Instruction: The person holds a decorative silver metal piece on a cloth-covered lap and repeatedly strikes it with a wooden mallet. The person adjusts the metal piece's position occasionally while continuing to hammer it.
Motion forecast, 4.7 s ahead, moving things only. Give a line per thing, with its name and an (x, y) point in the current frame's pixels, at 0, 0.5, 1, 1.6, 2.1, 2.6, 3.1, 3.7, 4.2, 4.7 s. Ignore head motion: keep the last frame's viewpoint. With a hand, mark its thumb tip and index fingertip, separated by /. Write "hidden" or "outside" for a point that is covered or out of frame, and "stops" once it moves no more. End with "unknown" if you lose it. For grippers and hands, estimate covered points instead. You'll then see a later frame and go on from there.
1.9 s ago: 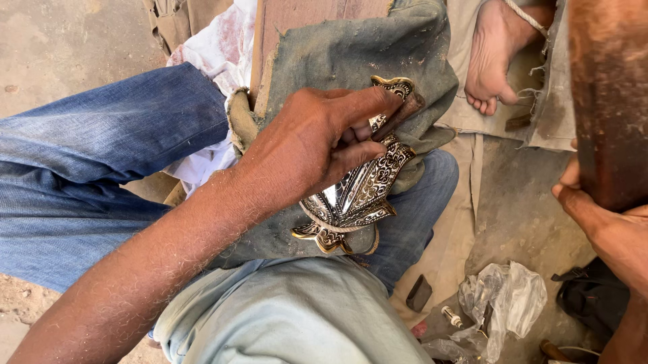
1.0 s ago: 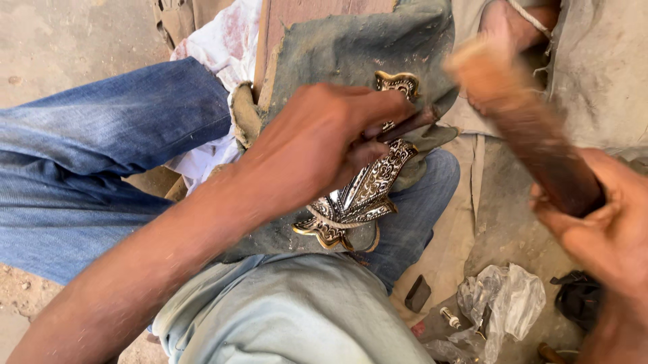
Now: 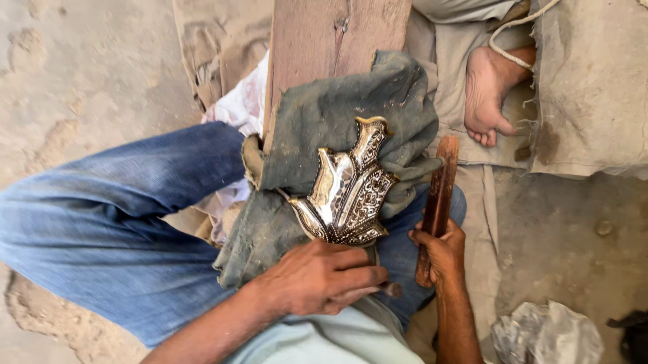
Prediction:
wooden mallet stick: (437, 207) (429, 205) (435, 205) (434, 203) (436, 204) (434, 206) (434, 206) (444, 209) (546, 209) (566, 191)
small metal punch: (380, 288) (385, 291) (390, 292) (368, 277) (319, 177) (327, 168) (338, 167) (335, 163) (368, 124) (376, 133)
left hand: (365, 295)/(384, 277) (352, 297)/(384, 285) (367, 303)/(385, 285) (369, 295)/(372, 274) (326, 211)/(322, 178) (337, 199)/(334, 168) (345, 208)/(344, 164) (336, 186)/(341, 159) (366, 155)/(376, 116) (365, 158)/(381, 117)
right hand: (413, 232)/(424, 212) (407, 230)/(417, 213) (411, 230)/(420, 216) (411, 228)/(419, 215) (412, 229)/(420, 216) (411, 230)/(418, 220) (412, 230)/(419, 217) (416, 232)/(428, 217) (468, 247)/(492, 212) (493, 215)/(521, 183)

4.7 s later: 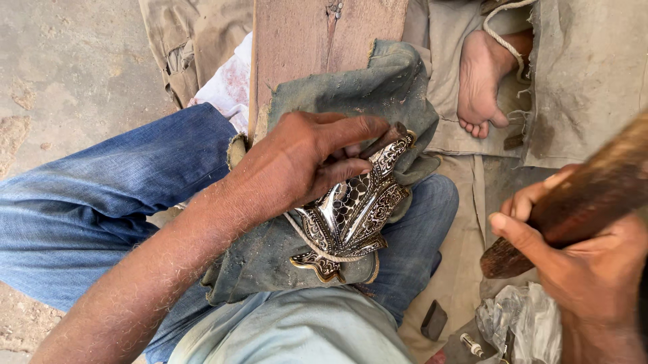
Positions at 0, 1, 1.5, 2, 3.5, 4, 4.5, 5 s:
wooden mallet stick: (577, 202) (507, 151) (520, 145) (502, 160) (594, 168) (567, 163) (571, 197) (517, 70)
small metal punch: (383, 142) (376, 143) (376, 142) (373, 145) (369, 135) (335, 125) (353, 121) (365, 126)
left hand: (370, 169)/(388, 124) (369, 174)/(388, 127) (364, 174)/(385, 124) (364, 174)/(385, 128) (360, 172)/(370, 128) (340, 162)/(337, 122) (364, 157)/(353, 121) (365, 162)/(365, 118)
right hand: (499, 224)/(529, 191) (508, 222)/(523, 194) (508, 222)/(524, 196) (508, 213)/(527, 199) (526, 164)/(554, 161) (514, 187)/(529, 169) (517, 213)/(542, 176) (515, 132)/(515, 106)

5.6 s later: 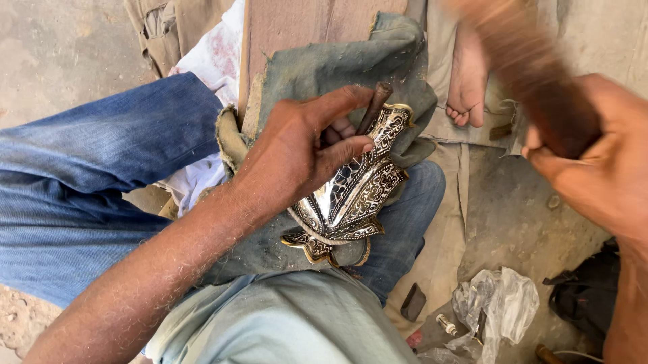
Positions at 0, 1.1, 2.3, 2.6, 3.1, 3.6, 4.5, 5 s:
wooden mallet stick: (532, 71) (542, 103) (537, 133) (515, 144) (572, 133) (505, 153) (596, 129) (596, 198)
small metal punch: (373, 109) (385, 117) (396, 137) (394, 141) (394, 144) (395, 145) (393, 145) (393, 120)
left hand: (373, 146)/(378, 95) (371, 154)/(388, 102) (377, 169)/(401, 126) (380, 171)/(404, 128) (378, 170)/(411, 132) (374, 170)/(412, 129) (374, 170)/(412, 131) (375, 158)/(399, 112)
right hand: (535, 149)/(535, 117) (544, 164)/(549, 132) (537, 198)/(546, 173) (533, 205)/(544, 184) (522, 209)/(539, 193) (529, 204)/(541, 192) (524, 206)/(539, 184) (527, 195)/(554, 179)

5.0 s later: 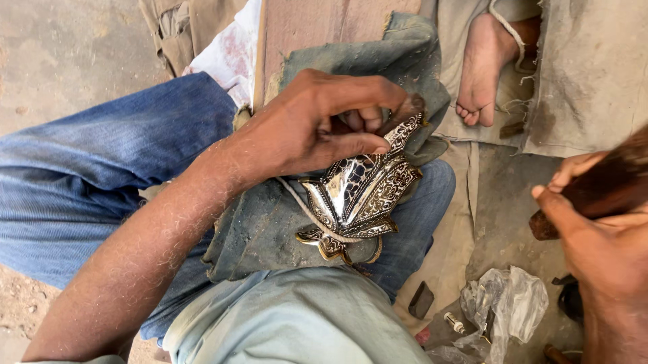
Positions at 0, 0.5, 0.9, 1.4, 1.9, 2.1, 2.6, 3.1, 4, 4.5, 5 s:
wooden mallet stick: (602, 187) (511, 129) (598, 210) (513, 158) (567, 154) (603, 222) (594, 134) (552, 78) (522, 79) (492, 174) (561, 156)
small metal punch: (399, 115) (391, 133) (401, 122) (408, 142) (409, 151) (421, 122) (373, 86) (388, 97) (388, 89) (354, 122) (364, 142)
left hand: (382, 153)/(405, 107) (386, 156)/(404, 121) (389, 160)/(398, 117) (391, 170)/(424, 127) (389, 177)/(424, 136) (405, 155)/(430, 119) (372, 124)/(378, 80) (375, 134)/(397, 77) (380, 122)/(390, 71) (356, 158)/(361, 114) (363, 171)/(369, 136)
right hand: (534, 187)/(560, 170) (552, 188)/(571, 169) (554, 193)/(596, 160) (511, 228)/(533, 199) (507, 236)/(531, 212) (522, 225)/(549, 218) (524, 177)/(552, 132) (532, 162)/(561, 118) (533, 150)/(553, 95) (467, 202)/(478, 180) (494, 222)/(512, 191)

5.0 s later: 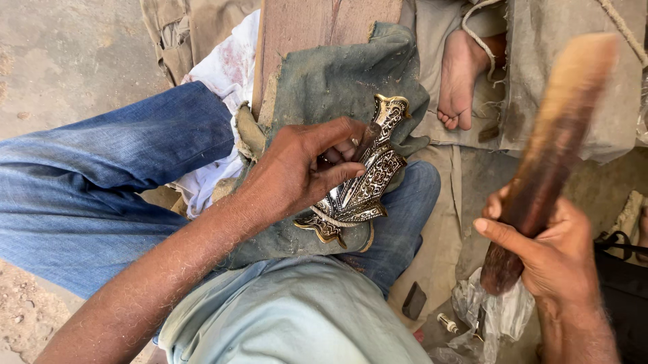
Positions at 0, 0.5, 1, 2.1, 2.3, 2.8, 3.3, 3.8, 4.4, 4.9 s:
wooden mallet stick: (547, 162) (524, 146) (523, 127) (478, 172) (480, 174) (521, 147) (514, 161) (509, 217) (448, 244) (560, 211)
small metal punch: (363, 145) (367, 149) (370, 158) (378, 164) (381, 166) (377, 167) (372, 171) (238, 73) (357, 161) (368, 153)
left hand: (362, 172)/(368, 139) (365, 179)/(374, 140) (365, 183)/(377, 144) (364, 189)/(383, 148) (363, 190)/(382, 151) (367, 189)/(388, 151) (356, 193)/(376, 156) (253, 80)/(256, 80) (351, 185)/(355, 157) (366, 182)/(365, 151)
right hand: (485, 224)/(502, 195) (511, 208)/(524, 180) (519, 200)/(522, 164) (507, 207)/(522, 178) (510, 210)/(526, 182) (513, 210)/(526, 186) (522, 219)/(537, 202) (455, 245)/(471, 221) (428, 263)/(434, 243) (478, 255)/(496, 230)

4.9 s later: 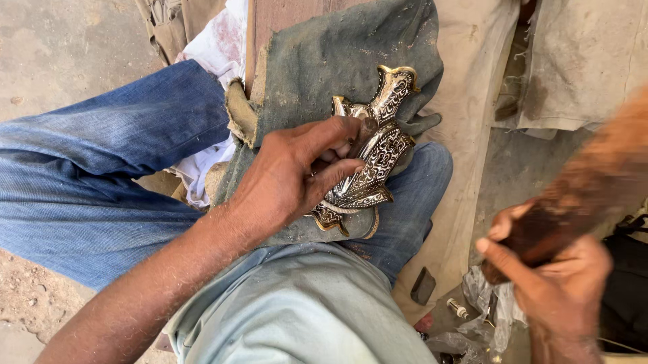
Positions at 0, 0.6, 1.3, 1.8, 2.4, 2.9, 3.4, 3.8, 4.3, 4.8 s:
wooden mallet stick: (577, 197) (490, 123) (484, 123) (495, 116) (478, 151) (480, 144) (491, 160) (467, 179) (382, 255) hidden
small metal punch: (359, 139) (357, 142) (359, 144) (353, 145) (360, 147) (361, 148) (363, 153) (356, 163) (284, 236) (299, 276)
left hand: (359, 170)/(356, 136) (355, 170)/(355, 125) (357, 170)/(364, 126) (355, 169)/(361, 127) (353, 176)/(362, 132) (355, 173)/(363, 130) (356, 178)/(369, 135) (351, 188)/(365, 151) (276, 232)/(281, 208) (285, 256)/(314, 228)
right hand: (484, 246)/(504, 220) (526, 176)/(526, 142) (525, 179)/(526, 150) (523, 184)/(523, 157) (525, 184)/(524, 152) (524, 184)/(521, 158) (535, 200)/(537, 177) (524, 212)/(532, 192) (385, 227)/(394, 206) (345, 224)/(351, 197)

